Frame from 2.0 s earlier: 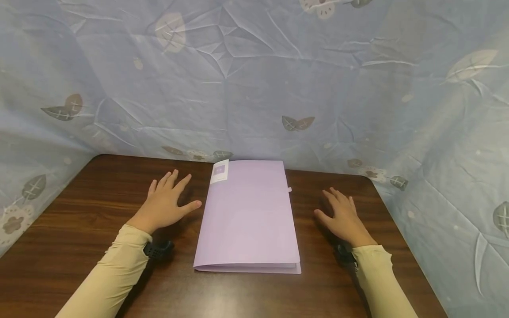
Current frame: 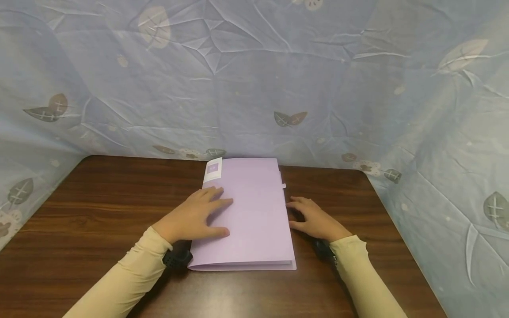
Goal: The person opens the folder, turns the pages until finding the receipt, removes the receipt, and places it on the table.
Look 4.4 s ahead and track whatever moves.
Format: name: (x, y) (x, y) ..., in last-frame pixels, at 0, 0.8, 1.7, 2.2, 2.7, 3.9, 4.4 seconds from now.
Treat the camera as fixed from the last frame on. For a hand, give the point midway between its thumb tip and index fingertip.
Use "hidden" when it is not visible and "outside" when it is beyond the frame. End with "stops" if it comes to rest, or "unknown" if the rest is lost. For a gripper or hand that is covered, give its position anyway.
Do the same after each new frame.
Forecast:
left hand: (230, 214) (244, 235) (262, 251) (286, 261) (288, 257) stops

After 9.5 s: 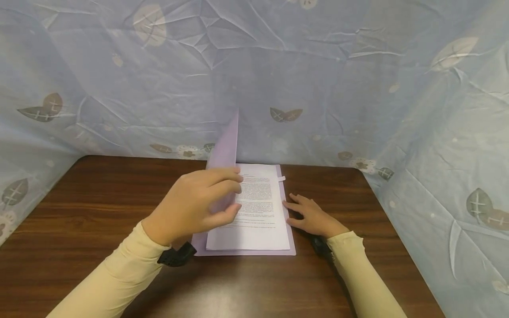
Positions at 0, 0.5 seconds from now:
left hand: (237, 196) (199, 187)

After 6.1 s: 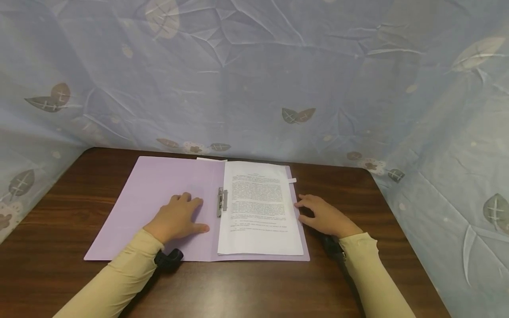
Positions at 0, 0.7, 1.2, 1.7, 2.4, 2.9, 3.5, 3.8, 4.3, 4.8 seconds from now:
right hand: (297, 211) (291, 171) (283, 168) (279, 171) (278, 173) (281, 172) (279, 173) (282, 168) (283, 168) (286, 191)

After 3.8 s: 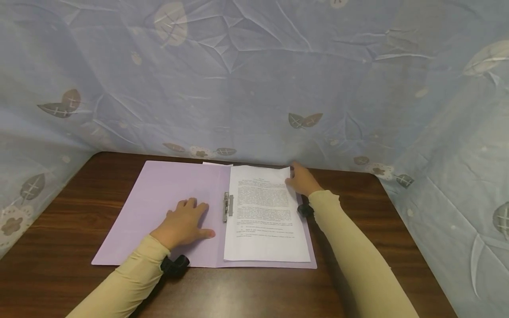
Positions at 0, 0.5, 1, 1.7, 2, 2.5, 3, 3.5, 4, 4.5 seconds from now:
right hand: (288, 172) (289, 173) (292, 196) (297, 204) stops

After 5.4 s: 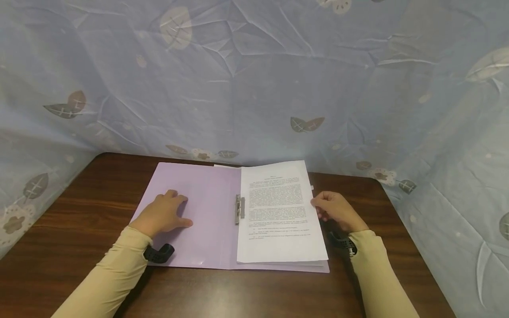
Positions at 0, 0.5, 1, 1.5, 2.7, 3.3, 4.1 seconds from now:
white printed page: (278, 211) (278, 211) (279, 209) (276, 206) (245, 203) (223, 198) (212, 203)
left hand: (189, 211) (189, 212) (189, 212) (189, 212) (188, 212) (185, 203) (183, 184)
right hand: (312, 204) (312, 203) (312, 199) (308, 187) (248, 168) (205, 175) (184, 192)

